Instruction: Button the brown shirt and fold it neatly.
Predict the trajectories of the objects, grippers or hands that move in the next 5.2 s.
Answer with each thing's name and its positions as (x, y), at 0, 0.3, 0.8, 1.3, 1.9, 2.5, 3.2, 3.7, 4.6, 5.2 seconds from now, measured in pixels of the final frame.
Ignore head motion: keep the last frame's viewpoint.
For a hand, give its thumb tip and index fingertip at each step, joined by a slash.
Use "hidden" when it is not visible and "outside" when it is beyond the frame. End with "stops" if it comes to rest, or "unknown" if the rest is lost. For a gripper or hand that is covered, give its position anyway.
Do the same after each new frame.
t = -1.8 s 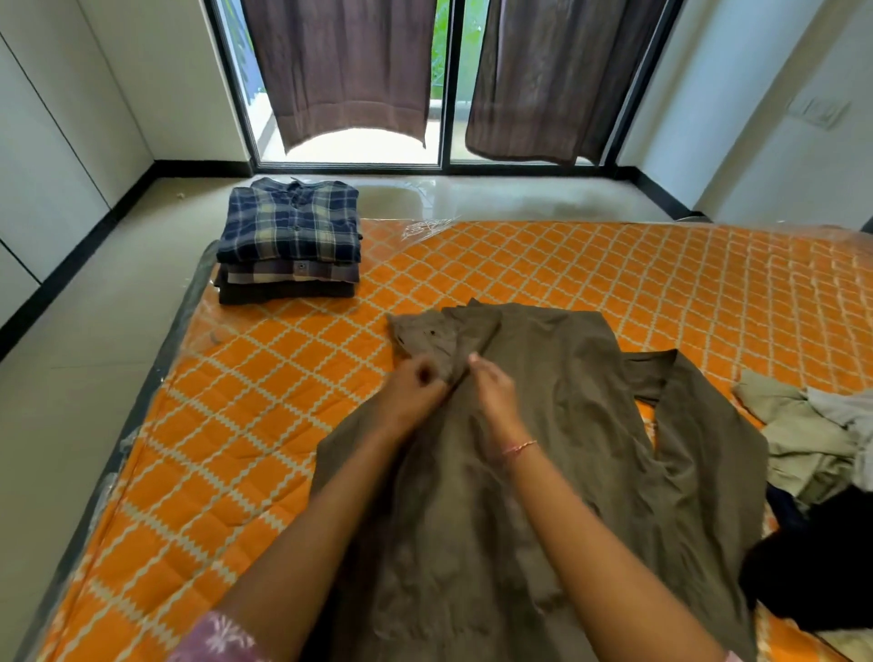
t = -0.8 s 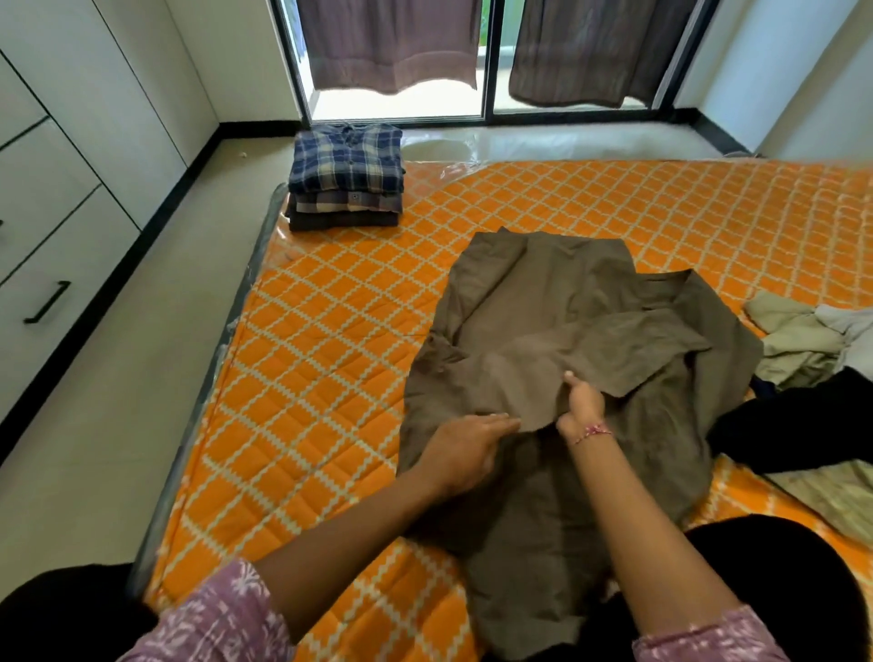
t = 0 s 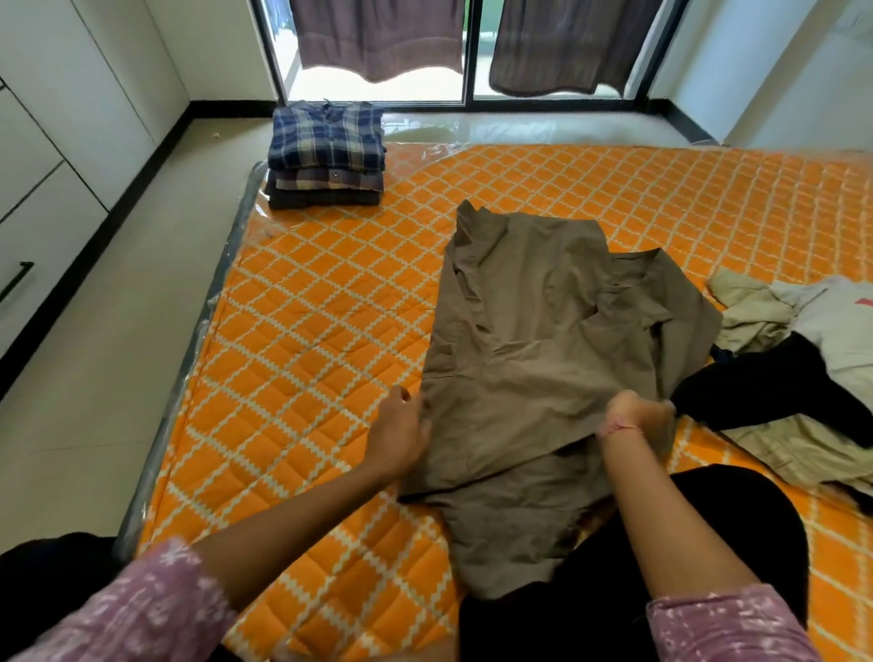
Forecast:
brown button-up shirt: (539, 375) (542, 377) (494, 390) (492, 334) (479, 329) (469, 356) (471, 396) (477, 404) (484, 393) (489, 391)
left hand: (438, 417)/(428, 399) (434, 372)/(426, 378) (343, 405)/(333, 399) (376, 305)/(377, 303) (407, 258)/(402, 264) (383, 314)/(379, 327) (366, 418)/(341, 430) (398, 463)/(379, 430) (486, 403)/(477, 365) (478, 441)/(461, 401)
right hand: (633, 397)/(658, 400) (499, 385)/(524, 353) (404, 407)/(425, 406) (404, 254)/(412, 266) (465, 250)/(462, 245) (443, 310)/(461, 335) (409, 417)/(426, 382) (435, 497)/(421, 439) (604, 391)/(589, 389) (552, 363)/(535, 353)

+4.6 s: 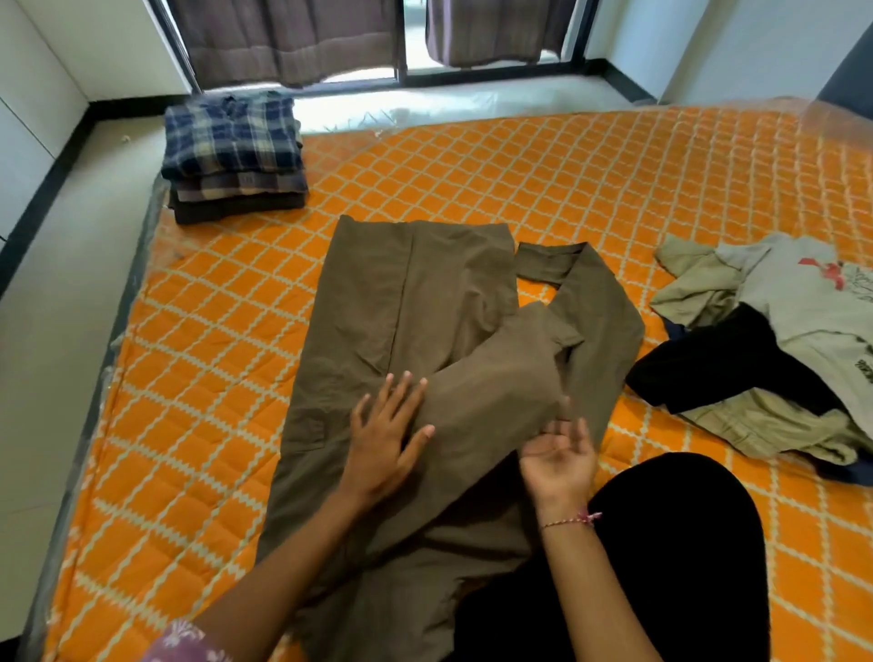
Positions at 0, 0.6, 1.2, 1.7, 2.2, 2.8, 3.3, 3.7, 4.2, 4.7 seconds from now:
brown button-up shirt: (430, 416) (438, 410) (445, 372) (438, 356) (425, 399) (421, 416) (423, 432) (421, 430) (434, 414) (435, 406)
left hand: (434, 426)/(422, 383) (432, 466)/(412, 420) (474, 266)/(483, 258) (370, 305)/(385, 306) (375, 391)/(379, 397) (373, 490)/(352, 462) (374, 514)/(374, 496) (395, 462)/(386, 430) (503, 417)/(499, 389) (460, 340)/(468, 349)
right hand: (555, 401)/(541, 397) (501, 372)/(480, 365) (519, 251)/(506, 251) (388, 299)/(410, 287) (435, 348)/(436, 357) (434, 389)/(464, 371) (432, 405)/(453, 389) (401, 429)/(412, 394) (575, 381)/(604, 371) (568, 330)/(569, 336)

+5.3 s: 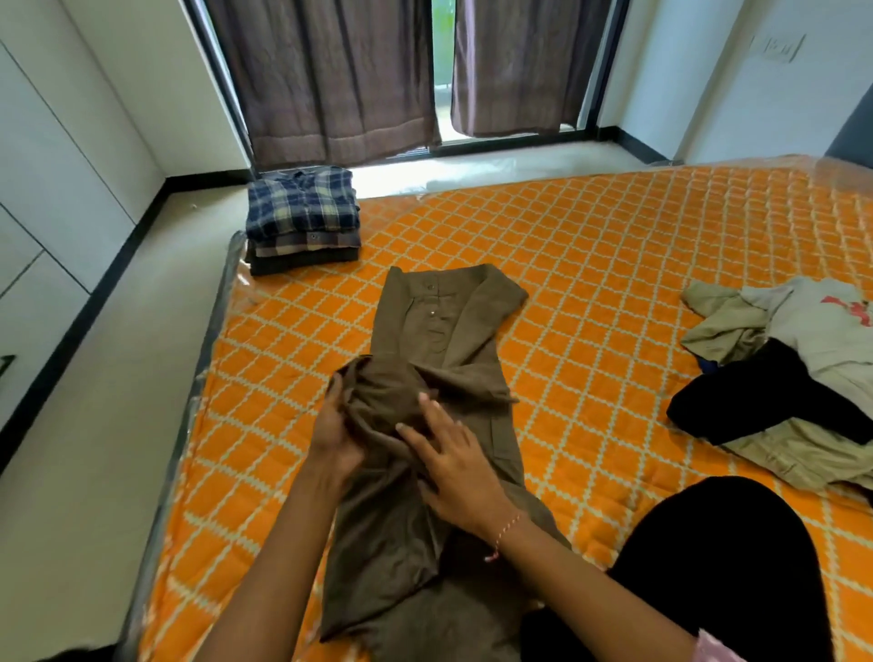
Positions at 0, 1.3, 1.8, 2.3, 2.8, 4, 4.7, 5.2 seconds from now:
brown button-up shirt: (436, 457) (424, 445) (432, 404) (425, 389) (426, 396) (403, 436) (395, 421) (382, 415)
left hand: (342, 371)/(384, 372) (430, 449)/(418, 412) (409, 340)/(381, 327) (403, 337)/(408, 329) (403, 336)/(411, 334) (140, 442)/(179, 417) (186, 419)/(209, 404) (302, 307)/(311, 305)
right hand: (427, 499)/(411, 438) (433, 433)/(442, 417) (480, 296)/(472, 306) (417, 280)/(432, 268) (416, 322)/(429, 299) (229, 500)/(225, 448) (184, 397)/(184, 399) (312, 322)/(305, 318)

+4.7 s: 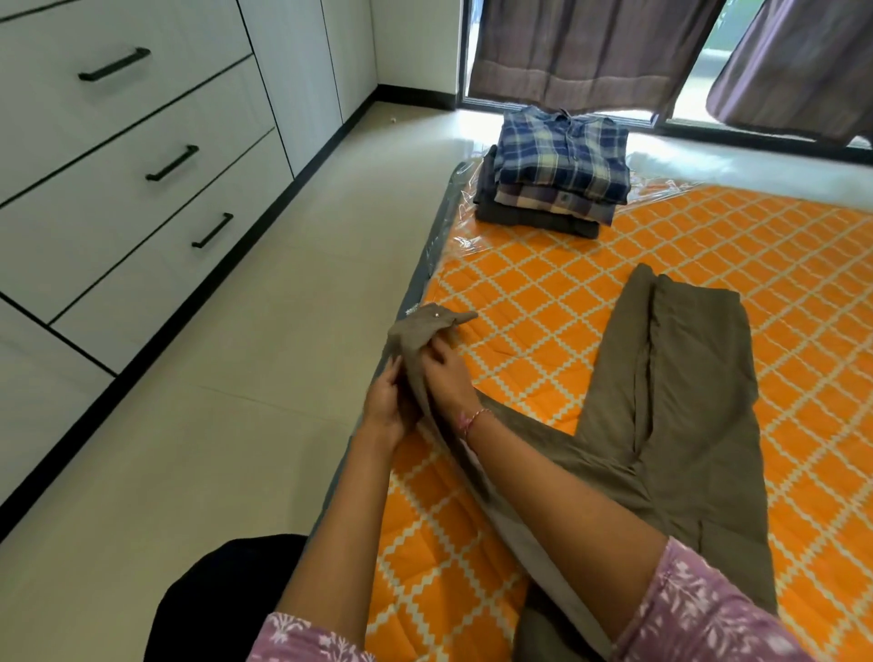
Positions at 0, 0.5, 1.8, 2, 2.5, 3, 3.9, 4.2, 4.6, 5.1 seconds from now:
brown button-up shirt: (648, 478) (624, 457) (648, 509) (652, 518) (676, 556) (678, 566) (655, 449) (651, 422) (706, 439) (689, 553)
left hand: (403, 360)/(423, 352) (569, 288)/(570, 286) (616, 396)/(611, 411) (600, 415)/(601, 424) (654, 458)/(617, 403) (686, 539)/(643, 453) (661, 337)/(613, 308) (662, 310)/(637, 305) (673, 326)/(705, 311) (662, 468)/(659, 438)
right hand: (420, 343)/(412, 341) (580, 312)/(566, 302) (700, 439)/(715, 442) (668, 506)/(706, 505) (688, 606)/(748, 551) (717, 611)/(722, 588) (736, 347)/(780, 356) (721, 315)/(707, 330) (785, 353)/(800, 322) (767, 499)/(736, 450)

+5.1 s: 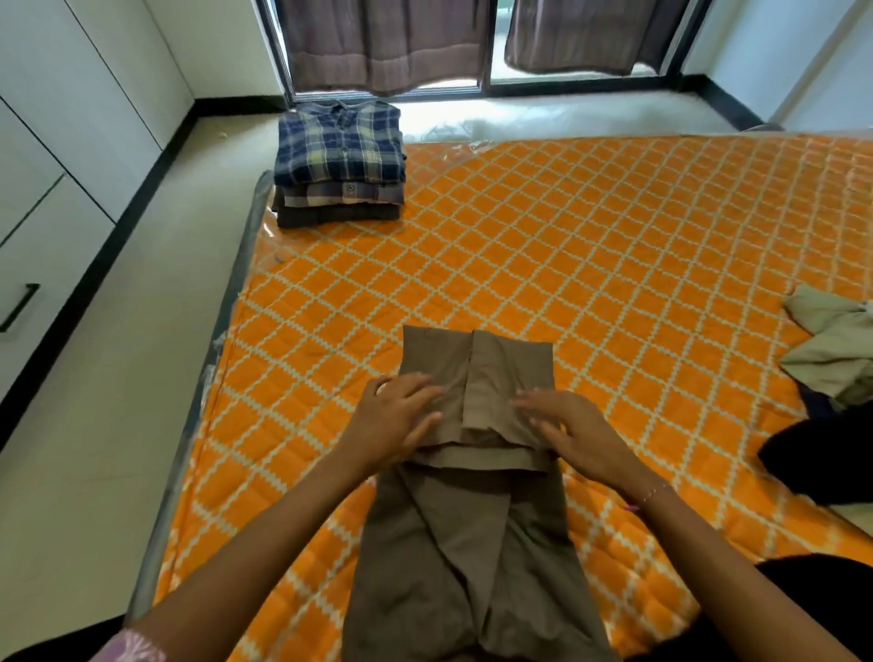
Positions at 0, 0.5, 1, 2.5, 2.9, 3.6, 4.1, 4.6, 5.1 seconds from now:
brown button-up shirt: (475, 485) (470, 513) (466, 521) (494, 455) (492, 449) (488, 456) (479, 451) (490, 451) (487, 444)
left hand: (441, 419)/(446, 392) (372, 489)/(386, 431) (384, 587)/(420, 551) (480, 418)/(480, 382) (492, 408)/(465, 369) (596, 429)/(585, 412) (594, 361)/(577, 382) (417, 396)/(405, 410) (424, 419)/(407, 436)
right hand: (517, 417)/(501, 382) (559, 519)/(524, 448) (517, 601)/(487, 546) (509, 384)/(484, 350) (547, 340)/(536, 346) (598, 428)/(593, 464) (579, 445)/(591, 484) (419, 448)/(442, 407) (548, 413)/(588, 406)

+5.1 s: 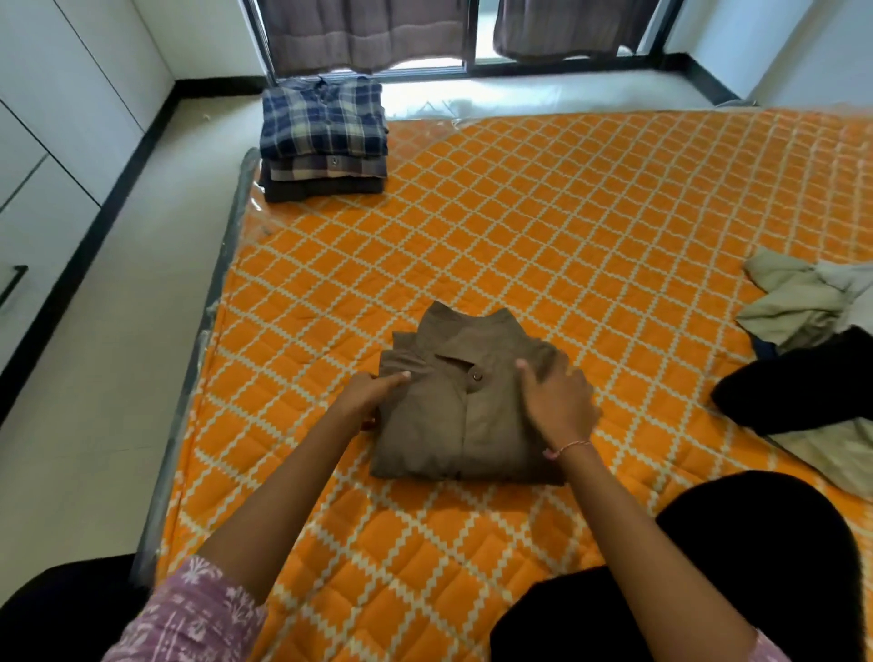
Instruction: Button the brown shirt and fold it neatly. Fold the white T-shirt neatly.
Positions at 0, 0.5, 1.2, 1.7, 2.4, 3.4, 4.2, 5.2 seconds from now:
brown button-up shirt: (469, 403) (463, 393) (344, 121) (344, 131) (323, 105) stops
white T-shirt with red print: (851, 287) (851, 287) (851, 287) (851, 287) (851, 287) outside (736, 309) (356, 306)
left hand: (407, 370)/(392, 388) (417, 425)/(402, 398) (265, 94)/(251, 80) (276, 114)/(265, 114) (375, 178)/(349, 147) outside/(872, 319) (693, 167)/(699, 185) (329, 69)/(373, 112)
right hand: (519, 359)/(557, 356) (506, 416)/(504, 408) (363, 93)/(366, 80) (361, 95)/(379, 96) (496, 198)/(510, 159) outside (738, 276)/(724, 265) (307, 86)/(308, 91)

